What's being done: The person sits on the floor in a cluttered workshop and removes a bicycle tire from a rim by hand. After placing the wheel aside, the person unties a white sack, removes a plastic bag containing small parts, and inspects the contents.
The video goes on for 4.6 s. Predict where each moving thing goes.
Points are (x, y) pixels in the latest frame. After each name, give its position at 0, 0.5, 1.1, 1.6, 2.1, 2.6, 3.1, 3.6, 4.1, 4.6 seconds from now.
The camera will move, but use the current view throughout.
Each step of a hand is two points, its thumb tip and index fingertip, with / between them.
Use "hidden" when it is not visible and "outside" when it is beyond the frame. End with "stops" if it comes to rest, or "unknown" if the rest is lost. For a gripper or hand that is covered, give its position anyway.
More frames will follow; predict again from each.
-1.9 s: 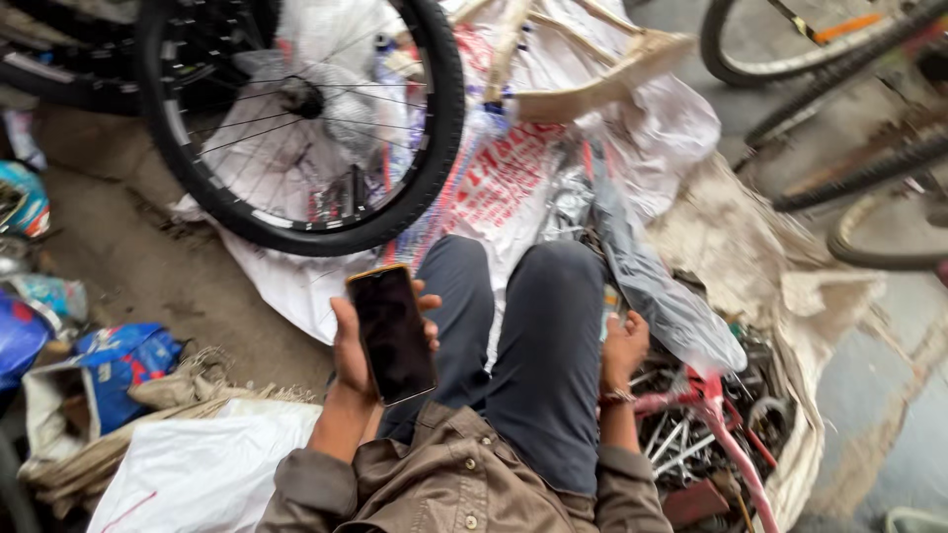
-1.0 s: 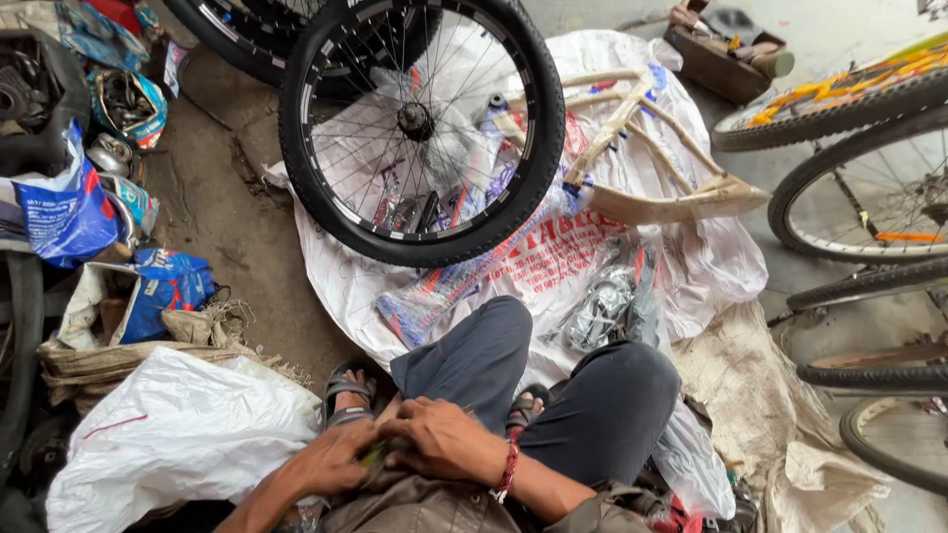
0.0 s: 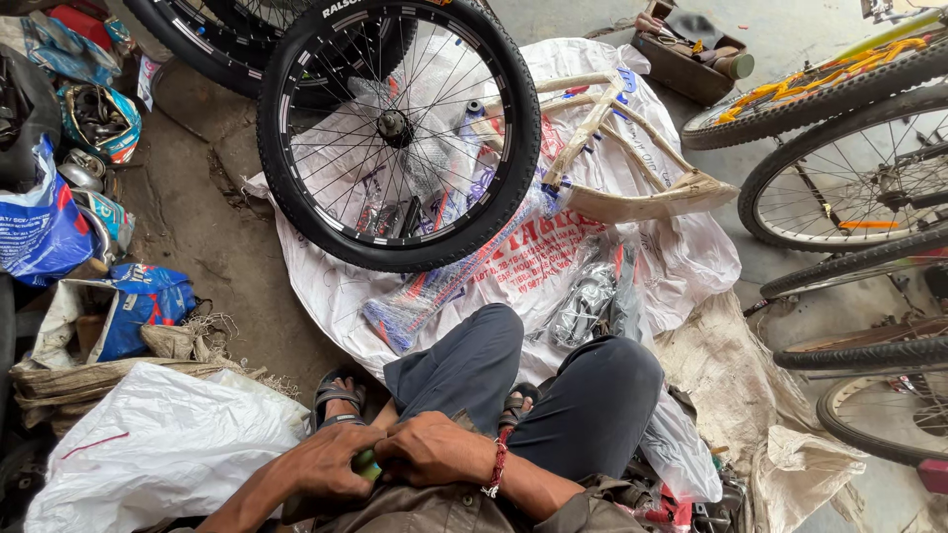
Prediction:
left hand: (361, 487)/(367, 458) (372, 476)/(408, 395) (371, 464)/(373, 406) (367, 464)/(355, 407) (363, 464)/(380, 401) (407, 469)/(408, 398) (393, 471)/(416, 417) (403, 285)/(405, 226) (413, 283)/(420, 235) (389, 275)/(395, 231)
right hand: (388, 476)/(384, 462) (395, 475)/(387, 464) (391, 477)/(390, 467) (393, 468)/(387, 461) (394, 468)/(379, 453) (394, 490)/(387, 477) (404, 472)/(385, 440) (399, 175)/(394, 146) (328, 117)/(328, 72) (317, 106)/(343, 85)

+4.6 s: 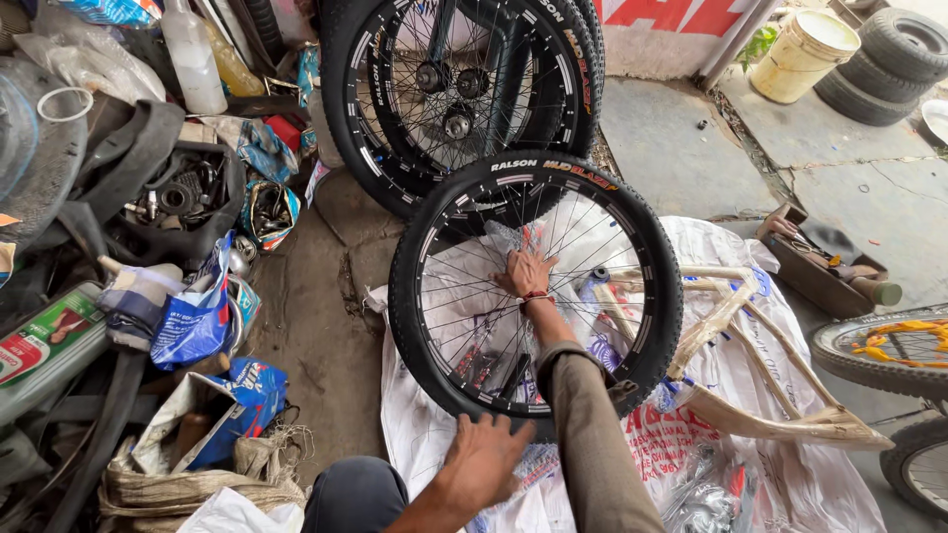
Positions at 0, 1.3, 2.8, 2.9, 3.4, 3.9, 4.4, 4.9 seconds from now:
bicycle wheel with black Ralson tire: (533, 290) (626, 388) (651, 399) (659, 401) (674, 406) (672, 393) (701, 431) (691, 419)
left hand: (512, 478)/(527, 426) (527, 443)/(499, 354) (554, 460)/(540, 358) (555, 458)/(550, 358) (596, 478)/(591, 360) (601, 475)/(569, 318) (623, 524)/(659, 413) (614, 495)/(626, 392)
right hand: (479, 274)/(508, 257) (572, 416)/(568, 361) (579, 445)/(614, 395) (601, 500)/(643, 456) (540, 446)/(522, 441) (554, 458)/(535, 450) (564, 500)/(543, 468) (566, 504)/(540, 469)

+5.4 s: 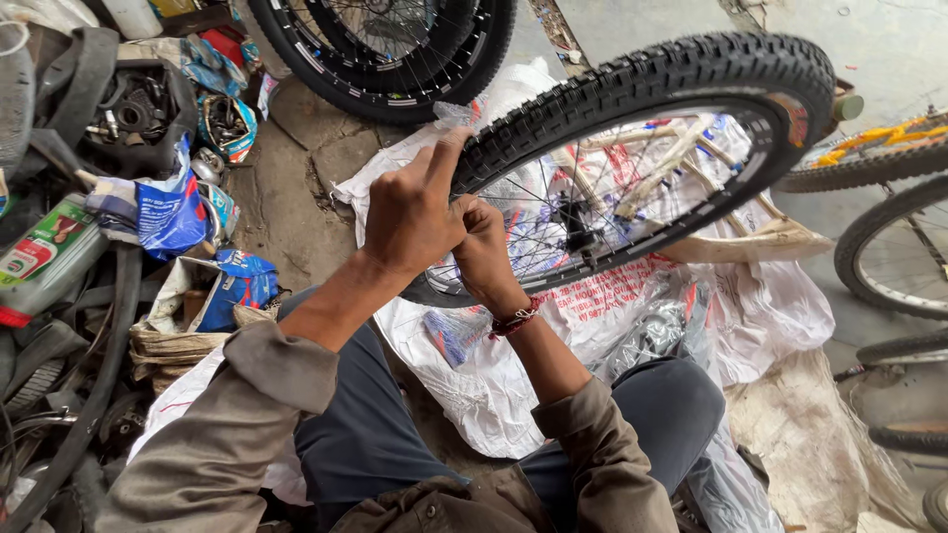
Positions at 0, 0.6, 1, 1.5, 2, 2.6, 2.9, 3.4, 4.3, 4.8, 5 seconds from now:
bicycle wheel with black Ralson tire: (592, 185) (595, 185) (609, 177) (516, 178) (516, 167) (521, 175) (528, 176) (548, 187) (577, 193) (580, 185) (573, 184)
left hand: (461, 190)/(464, 123) (470, 222)/(475, 117) (502, 237)/(445, 104) (487, 166)/(507, 64) (455, 178)/(437, 56) (404, 235)/(329, 131) (399, 239)/(327, 149) (406, 263)/(335, 170) (458, 263)/(414, 161) (426, 288)/(378, 221) (427, 284)/(380, 213)
right hand: (433, 224)/(446, 228) (441, 232)/(444, 228) (478, 189)/(472, 193) (563, 109)/(538, 84) (558, 86)/(516, 72) (337, 295)/(362, 242) (343, 285)/(346, 266) (352, 286)/(357, 267) (389, 297)/(391, 269) (391, 286)/(397, 270) (395, 287)/(398, 268)

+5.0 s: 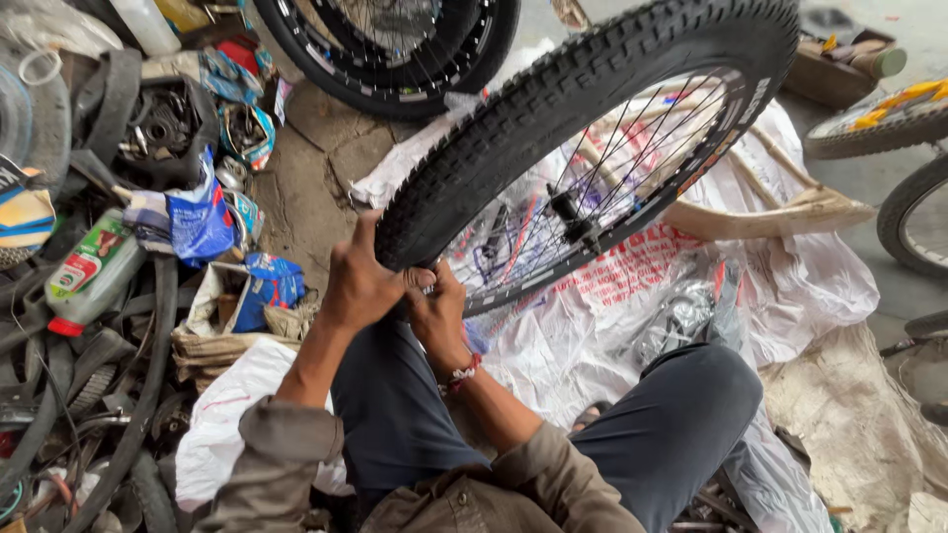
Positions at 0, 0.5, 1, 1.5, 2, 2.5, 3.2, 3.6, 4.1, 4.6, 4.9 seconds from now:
bicycle wheel with black Ralson tire: (584, 166) (588, 170) (588, 177) (581, 177) (585, 186) (591, 183) (570, 171) (588, 179) (574, 173) (575, 170) (583, 172)
left hand: (439, 277)/(390, 209) (470, 233)/(427, 153) (478, 234)/(435, 154) (475, 254)/(420, 160) (481, 276)/(428, 168) (479, 252)/(430, 163) (495, 225)/(456, 123) (508, 258)/(466, 142) (504, 247)/(453, 116) (521, 209)/(450, 114) (515, 229)/(473, 101)
right hand: (411, 282)/(413, 263) (419, 282)/(450, 252) (412, 283)/(410, 254) (405, 280)/(400, 277) (406, 275)/(402, 281) (429, 280)/(451, 254) (426, 257)/(425, 236) (418, 270)/(421, 280) (419, 257)/(433, 243) (416, 240)/(417, 219) (420, 249)/(419, 242)

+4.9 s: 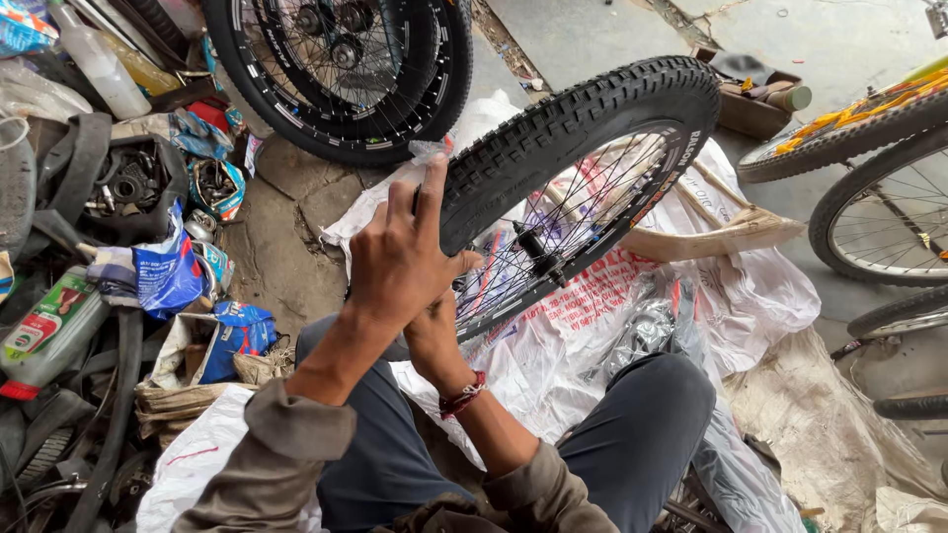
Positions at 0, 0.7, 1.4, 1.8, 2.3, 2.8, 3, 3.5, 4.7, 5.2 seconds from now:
bicycle wheel with black Ralson tire: (541, 212) (538, 212) (536, 214) (542, 220) (557, 222) (552, 217) (538, 205) (537, 196) (524, 193) (522, 186)
left hand: (483, 267)/(437, 155) (486, 260)/(425, 153) (523, 227)/(477, 110) (491, 266)/(513, 139) (503, 285)/(535, 153) (505, 270)/(523, 144) (480, 248)/(456, 138) (449, 253)/(403, 182) (430, 247)/(392, 203) (487, 198)/(468, 75)
right hand: (394, 291)/(393, 284) (396, 301)/(414, 276) (424, 278)/(438, 237) (433, 287)/(420, 268) (431, 279)/(428, 281) (428, 278)/(440, 261) (483, 267)/(498, 243) (446, 227)/(448, 188) (423, 208)/(430, 195) (524, 146)/(534, 116)

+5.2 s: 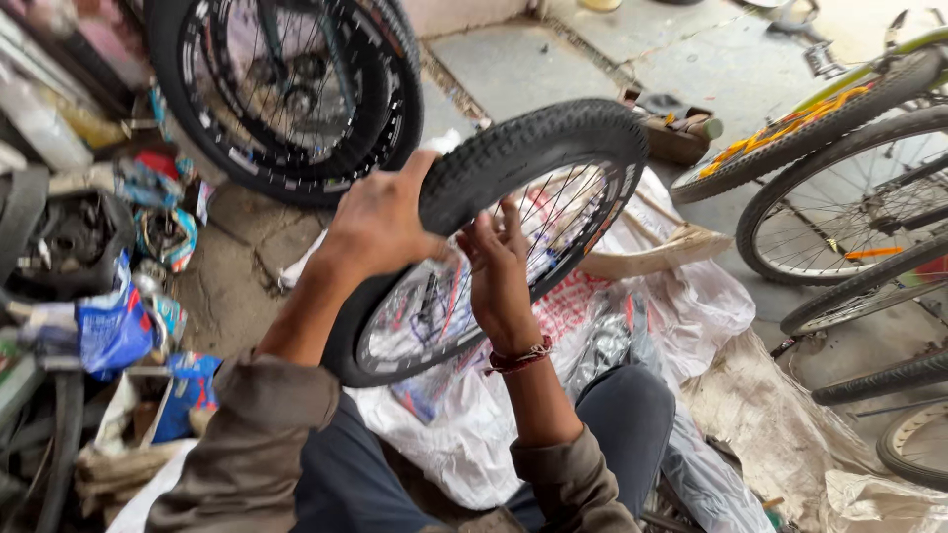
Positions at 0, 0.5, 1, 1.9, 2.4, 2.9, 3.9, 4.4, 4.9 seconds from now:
bicycle wheel with black Ralson tire: (486, 247) (478, 250) (453, 238) (467, 229) (451, 218) (451, 232) (508, 243) (498, 253) (467, 248)
left hand: (455, 261)/(430, 154) (422, 268)/(422, 181) (412, 221)/(375, 138) (427, 184)/(412, 105) (388, 144)/(388, 105) (404, 193)/(393, 114) (427, 287)/(393, 250) (386, 296)/(349, 238) (438, 224)/(421, 164)
right hand: (485, 212)/(491, 183) (431, 214)/(469, 177) (487, 171)/(526, 138) (487, 161)/(471, 80) (449, 133)/(471, 81) (457, 150)/(477, 92) (533, 196)/(534, 162) (529, 199)/(538, 170) (559, 201)/(540, 135)

